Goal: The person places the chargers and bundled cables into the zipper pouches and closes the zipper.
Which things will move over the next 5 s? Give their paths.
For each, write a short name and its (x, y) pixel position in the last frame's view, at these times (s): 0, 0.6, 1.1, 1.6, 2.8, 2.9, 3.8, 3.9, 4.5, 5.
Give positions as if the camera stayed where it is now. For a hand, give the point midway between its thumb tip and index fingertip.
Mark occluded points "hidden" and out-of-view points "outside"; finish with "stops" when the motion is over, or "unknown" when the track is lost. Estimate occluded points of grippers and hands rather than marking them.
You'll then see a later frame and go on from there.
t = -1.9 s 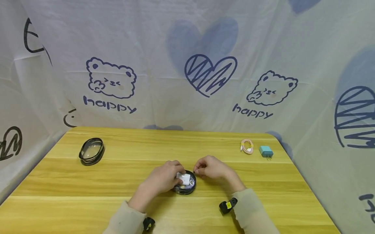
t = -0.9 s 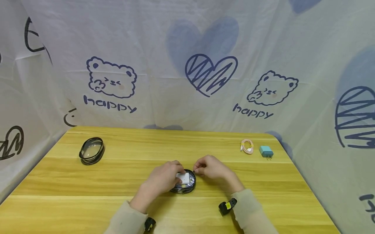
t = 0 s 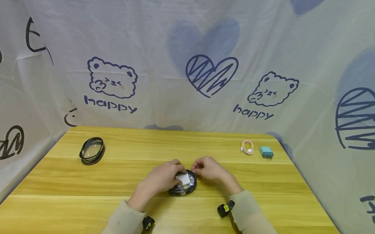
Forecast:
left hand: (183, 175) (183, 176) (183, 176) (186, 175) (185, 176) (185, 176) (186, 176) (185, 176) (185, 178) (189, 180)

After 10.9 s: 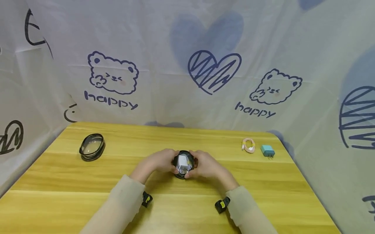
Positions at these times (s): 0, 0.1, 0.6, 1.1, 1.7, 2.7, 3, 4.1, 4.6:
black oval zipper pouch with clear lid: (184, 164) (185, 159) (188, 143) (187, 139) stops
black oval zipper pouch with clear lid: (92, 147) (92, 147) (92, 147) (92, 147) (92, 147) (92, 147) (93, 148) (110, 159) (140, 162)
left hand: (179, 163) (181, 157) (182, 139) (182, 135) (159, 127) (94, 137) (96, 140) (111, 156) (140, 158)
right hand: (185, 161) (186, 157) (188, 141) (188, 138) (180, 127) (125, 143) (117, 147) (118, 157) (147, 159)

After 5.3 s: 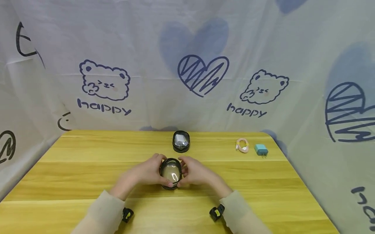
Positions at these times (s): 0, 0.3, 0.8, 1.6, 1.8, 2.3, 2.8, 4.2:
coiled pink cable: (242, 145) (242, 145) (242, 145) (242, 145) (242, 145) (240, 145) (240, 146) (209, 150)
left hand: (169, 169) (176, 174) stops
right hand: (177, 169) (180, 175) (181, 172) (215, 141) (224, 139) (232, 143) (234, 145) (205, 149)

